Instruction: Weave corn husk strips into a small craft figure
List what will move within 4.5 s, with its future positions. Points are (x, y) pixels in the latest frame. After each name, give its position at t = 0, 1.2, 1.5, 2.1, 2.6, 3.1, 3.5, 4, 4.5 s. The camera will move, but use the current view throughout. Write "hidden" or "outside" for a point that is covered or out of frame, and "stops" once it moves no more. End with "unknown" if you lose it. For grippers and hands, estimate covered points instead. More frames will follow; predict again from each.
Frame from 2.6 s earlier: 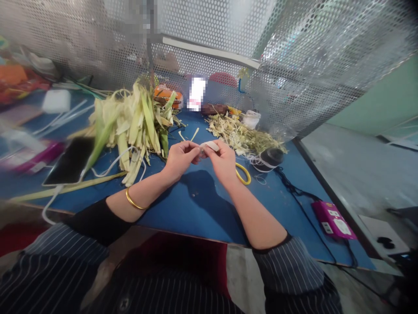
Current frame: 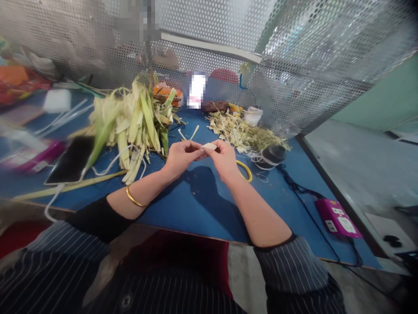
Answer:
small pale corn husk strip: (209, 147) (208, 147) (202, 145) stops

